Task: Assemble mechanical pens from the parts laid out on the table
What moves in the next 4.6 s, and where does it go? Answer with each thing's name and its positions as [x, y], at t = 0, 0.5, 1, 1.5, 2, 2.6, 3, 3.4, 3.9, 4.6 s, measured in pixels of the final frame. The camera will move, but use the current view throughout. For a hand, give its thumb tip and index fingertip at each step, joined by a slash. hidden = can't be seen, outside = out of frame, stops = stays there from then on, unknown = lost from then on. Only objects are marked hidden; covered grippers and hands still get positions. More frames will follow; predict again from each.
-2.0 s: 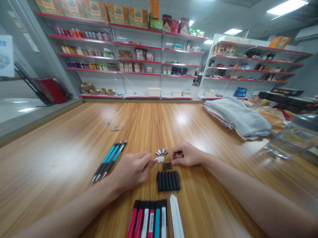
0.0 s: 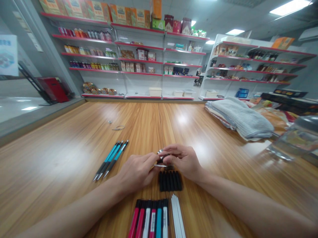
black pen grip: [160, 159] [163, 156] [159, 167] [155, 179] [153, 183] [157, 182] stops
white ink refill: [159, 165] [158, 164] [156, 160] [155, 166] [154, 169] [153, 169] [155, 170] [155, 169] [158, 163] [162, 158]
left hand: [158, 165]/[159, 163] [158, 164]/[159, 160] [155, 163]/[161, 154] [157, 170]/[150, 174] [149, 176]/[152, 173] [152, 175]/[149, 174] [153, 176]/[146, 176] [154, 176]/[147, 176] [152, 166]/[152, 169] [154, 163]/[153, 165]
right hand: [165, 160]/[163, 152] [166, 159]/[165, 155] [174, 146]/[169, 146] [173, 146]/[170, 148] [173, 147]/[171, 150] [183, 173]/[186, 170] [183, 179]/[185, 175] [183, 179]/[185, 174] [174, 164]/[174, 163] [170, 157]/[170, 157]

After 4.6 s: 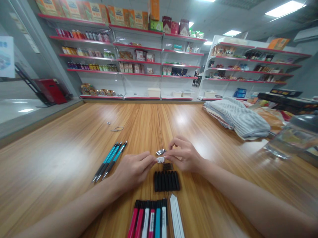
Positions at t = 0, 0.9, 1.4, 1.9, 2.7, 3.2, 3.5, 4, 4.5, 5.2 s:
red pen barrel: hidden hidden hidden hidden hidden hidden hidden hidden [144, 159] [160, 153]
white ink refill: [160, 158] [203, 237] [191, 221] [185, 221] [183, 219] stops
left hand: [153, 163]/[152, 165] [151, 164]/[157, 159] [150, 164]/[155, 160] [149, 163]/[154, 160] [149, 162]/[152, 161] [149, 162]/[153, 160] [149, 162]/[153, 160] [149, 162]/[154, 160] [143, 146]/[149, 143] [154, 157]/[158, 152]
right hand: [169, 157]/[168, 157] [198, 217]/[201, 218] outside/[208, 213] outside/[207, 220] outside/[207, 229] [192, 233]/[203, 231] [190, 234]/[205, 233] [187, 235]/[210, 225] [162, 166]/[163, 162] [166, 156]/[163, 152]

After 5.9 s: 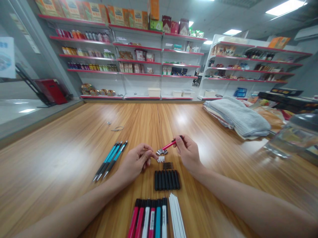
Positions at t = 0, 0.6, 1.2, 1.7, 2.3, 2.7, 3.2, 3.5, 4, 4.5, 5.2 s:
red pen barrel: [171, 143] [175, 148] [172, 149] [172, 150] [171, 150] [171, 150] [171, 150] [164, 153] [160, 162] [133, 191] [118, 203]
left hand: [153, 151]/[154, 155] [153, 162]/[155, 159] [152, 160]/[151, 163] [152, 163]/[154, 164] [153, 162]/[157, 163] [153, 163]/[158, 163] [153, 163]/[158, 163] [154, 161]/[155, 151] [161, 167]/[158, 178] [126, 200]/[124, 196] [128, 188]/[131, 184]
right hand: [178, 137]/[174, 140] [176, 140]/[176, 146] [172, 144]/[172, 148] [172, 144]/[172, 148] [171, 144]/[171, 148] [171, 144]/[171, 148] [171, 144]/[170, 148] [168, 153]/[166, 150] [162, 170]/[155, 156] [169, 150]/[164, 146] [169, 149]/[164, 150]

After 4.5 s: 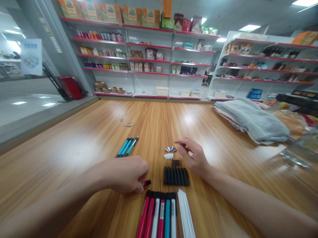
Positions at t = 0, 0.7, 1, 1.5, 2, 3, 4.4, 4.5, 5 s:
red pen barrel: [145, 183] [132, 191] [129, 195] [132, 211] [137, 215] [140, 208] stops
blue pen with black grip: [131, 147] [131, 147] [131, 147] [131, 147] [131, 147] [135, 140] [164, 144] [165, 145] [168, 145]
left hand: [139, 190]/[137, 186] [141, 179]/[143, 176] [137, 179]/[140, 177] [139, 187]/[143, 190] [142, 191]/[144, 194] [134, 151]/[130, 151] [158, 144]/[158, 143] [158, 145]/[158, 145] [160, 147]/[159, 144]
right hand: [180, 147]/[175, 143] [180, 147]/[175, 147] [179, 147]/[175, 148] [179, 148]/[174, 149] [178, 149]/[174, 150] [180, 147]/[176, 149] [180, 146]/[179, 153] [181, 146]/[181, 153] [185, 142]/[187, 154]

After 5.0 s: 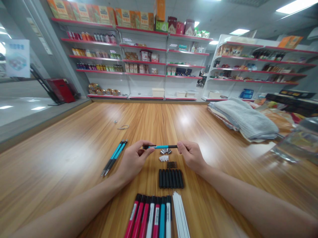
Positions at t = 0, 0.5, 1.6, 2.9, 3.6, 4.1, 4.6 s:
blue pen with black grip: [161, 147] [161, 148] [163, 146] [163, 152] [163, 156] stops
left hand: [154, 149]/[153, 146] [152, 148]/[149, 157] [154, 150]/[151, 155] [158, 157]/[158, 156] [163, 161]/[164, 156] [162, 162]/[162, 157] [161, 161]/[163, 153]
right hand: [179, 144]/[182, 155] [179, 143]/[183, 155] [181, 140]/[187, 153] [175, 147]/[178, 160] [171, 154]/[173, 163] [171, 154]/[173, 163] [171, 155]/[171, 160]

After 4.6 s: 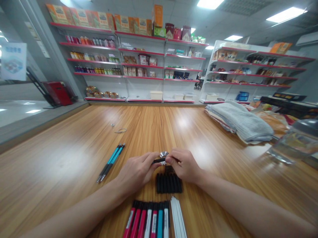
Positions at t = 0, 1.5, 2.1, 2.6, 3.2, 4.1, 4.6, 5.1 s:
blue pen with black grip: [158, 161] [153, 155] [153, 155] [153, 155] [153, 155] [153, 155] [153, 155] [156, 158]
left hand: [159, 165]/[161, 157] [152, 159]/[154, 157] [152, 159]/[153, 157] [152, 159]/[153, 157] [152, 159]/[153, 157] [152, 158]/[153, 158] [152, 159]/[154, 158] [152, 162]/[158, 158]
right hand: [168, 158]/[169, 164] [177, 152]/[176, 154] [178, 156]/[174, 157] [177, 159]/[175, 158] [174, 158]/[175, 159] [172, 157]/[174, 159] [173, 157]/[173, 158] [172, 157]/[170, 152]

